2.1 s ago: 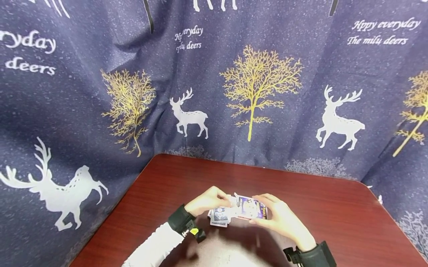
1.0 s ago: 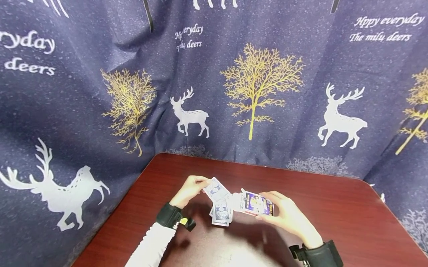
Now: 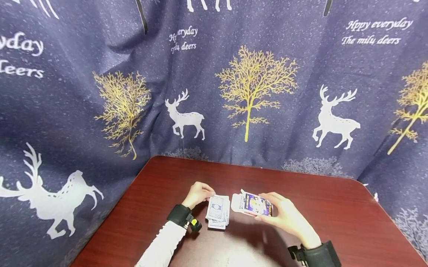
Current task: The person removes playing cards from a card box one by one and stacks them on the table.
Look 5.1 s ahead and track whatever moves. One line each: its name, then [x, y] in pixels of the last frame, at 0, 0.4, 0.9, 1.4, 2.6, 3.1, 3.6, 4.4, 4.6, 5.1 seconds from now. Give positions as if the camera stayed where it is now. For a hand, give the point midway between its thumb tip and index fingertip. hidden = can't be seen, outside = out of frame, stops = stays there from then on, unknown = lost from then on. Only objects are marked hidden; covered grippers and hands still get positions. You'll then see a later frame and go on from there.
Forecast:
blue-backed playing card: hidden hidden hidden [238, 203] [226, 195] [219, 188] [217, 206] [218, 208] stops
left hand: [213, 194] [213, 196] [231, 200] [234, 209] [213, 194] [205, 186] [209, 195] [212, 197] [219, 192] [232, 203]

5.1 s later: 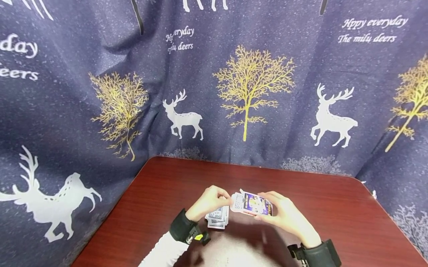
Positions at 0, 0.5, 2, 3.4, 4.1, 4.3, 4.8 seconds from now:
blue-backed playing card: [238, 201] [238, 200] [211, 204] [216, 213] stops
left hand: [231, 203] [231, 205] [205, 195] [226, 195] [236, 208] stops

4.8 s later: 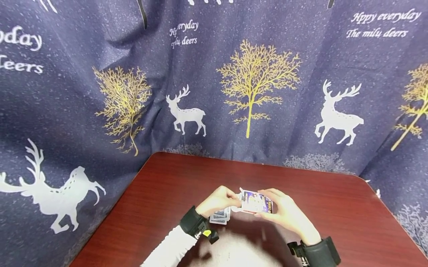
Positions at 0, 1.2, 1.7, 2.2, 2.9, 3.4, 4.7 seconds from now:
blue-backed playing card: [240, 200] [220, 187] [215, 207] [218, 208] stops
left hand: [240, 207] [208, 190] [208, 198] [216, 198] [224, 189] [235, 200] [231, 205]

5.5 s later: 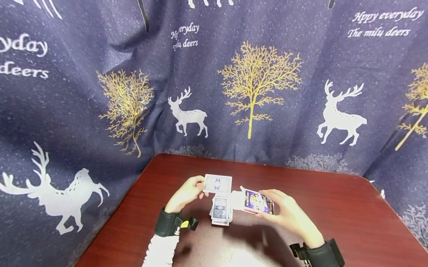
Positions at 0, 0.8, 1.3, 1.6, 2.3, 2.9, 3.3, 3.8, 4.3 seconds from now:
blue-backed playing card: [218, 184] [211, 197] [221, 205] [221, 204] [221, 205] [222, 210] stops
left hand: [206, 187] [206, 189] [212, 199] [212, 198] [214, 197] [218, 195] [230, 199] [243, 210] [246, 215]

